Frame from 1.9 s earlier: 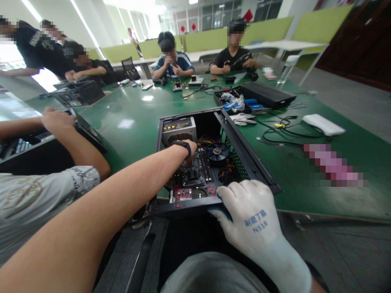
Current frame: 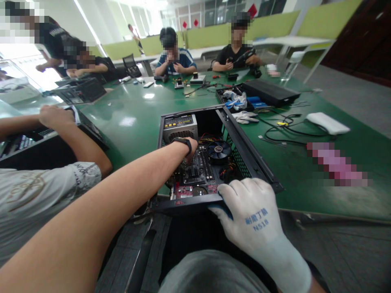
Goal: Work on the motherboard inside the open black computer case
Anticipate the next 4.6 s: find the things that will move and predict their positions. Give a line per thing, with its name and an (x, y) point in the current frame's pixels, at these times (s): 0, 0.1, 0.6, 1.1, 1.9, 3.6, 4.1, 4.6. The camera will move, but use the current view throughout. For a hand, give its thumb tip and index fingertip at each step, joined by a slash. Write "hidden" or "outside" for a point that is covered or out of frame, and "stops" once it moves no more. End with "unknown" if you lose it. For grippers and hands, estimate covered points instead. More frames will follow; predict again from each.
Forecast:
open black computer case: (206, 159) (206, 159) (206, 160) (206, 159) (206, 160) (205, 159) (200, 137) (190, 105)
right hand: (215, 204)/(222, 194) (215, 204)/(222, 194) (214, 204)/(221, 194) (214, 203)/(221, 194) (213, 203)/(221, 194) (215, 203)/(221, 193) (205, 156)/(214, 149) (192, 113)/(200, 107)

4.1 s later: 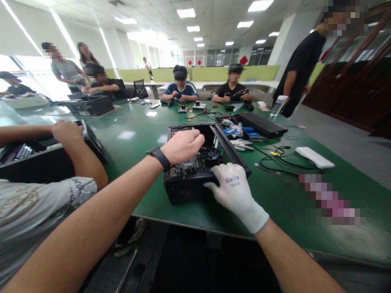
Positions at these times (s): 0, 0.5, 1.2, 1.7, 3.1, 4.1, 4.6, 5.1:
open black computer case: (203, 163) (194, 131) (194, 133) (202, 163) (211, 187) stops
left hand: (202, 136)/(198, 147) (188, 149)/(185, 157) (184, 150)/(183, 153) (195, 157)/(194, 148) (189, 190)/(192, 178) stops
right hand: (207, 182)/(215, 175) (195, 138)/(202, 133) (194, 142)/(201, 136) (204, 185)/(211, 177) (216, 235)/(222, 225) stops

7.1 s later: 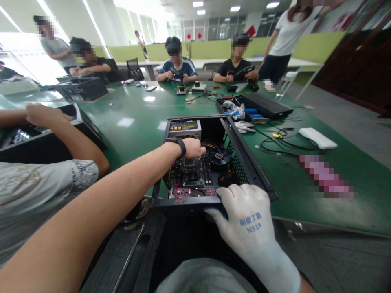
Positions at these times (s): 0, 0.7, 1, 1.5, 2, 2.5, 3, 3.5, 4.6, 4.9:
open black computer case: (207, 165) (197, 121) (195, 111) (195, 115) (202, 142) (208, 162) stops
left hand: (205, 149)/(196, 150) (177, 118)/(178, 125) (176, 128)/(176, 133) (174, 125)/(172, 128) (195, 135)/(195, 130) (194, 161)/(194, 157) (188, 167)/(191, 156) stops
right hand: (210, 205)/(221, 199) (197, 129)/(207, 123) (196, 117)/(203, 111) (195, 123)/(203, 118) (204, 164)/(215, 158) (212, 202)/(220, 193) stops

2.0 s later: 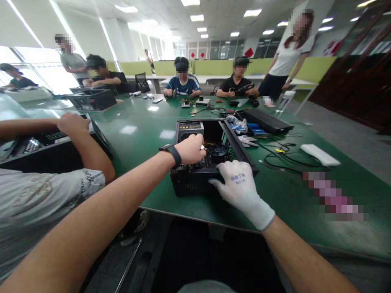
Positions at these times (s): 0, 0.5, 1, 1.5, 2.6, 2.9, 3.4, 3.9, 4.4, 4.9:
open black computer case: (210, 157) (216, 178) stops
left hand: (203, 150)/(202, 145) (200, 175)/(200, 170) (194, 180)/(196, 169) (194, 181)/(196, 171) (192, 181)/(195, 171) (193, 181)/(196, 171) (193, 181)/(196, 171) (193, 181)/(196, 170) (193, 180)/(196, 170) (196, 182)/(197, 169)
right hand: (211, 179)/(221, 173) (221, 220)/(229, 211) stops

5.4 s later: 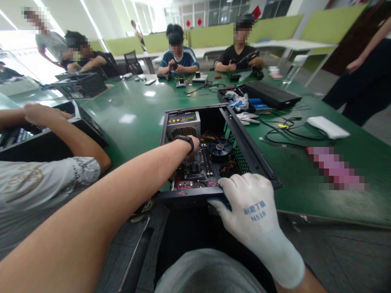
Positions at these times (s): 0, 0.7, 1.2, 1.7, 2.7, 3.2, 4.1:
open black computer case: (208, 155) (208, 154) (208, 155) (208, 154) (207, 156) (204, 138) (194, 104)
left hand: (192, 164)/(194, 152) (191, 163)/(193, 152) (192, 163)/(193, 152) (192, 164)/(193, 153) (211, 143)/(202, 146) (193, 104)/(192, 116) (174, 123)/(173, 131)
right hand: (214, 198)/(223, 188) (214, 197)/(222, 188) (214, 198)/(223, 188) (213, 197)/(222, 187) (210, 199)/(223, 190) (205, 158)/(217, 152) (193, 111)/(201, 105)

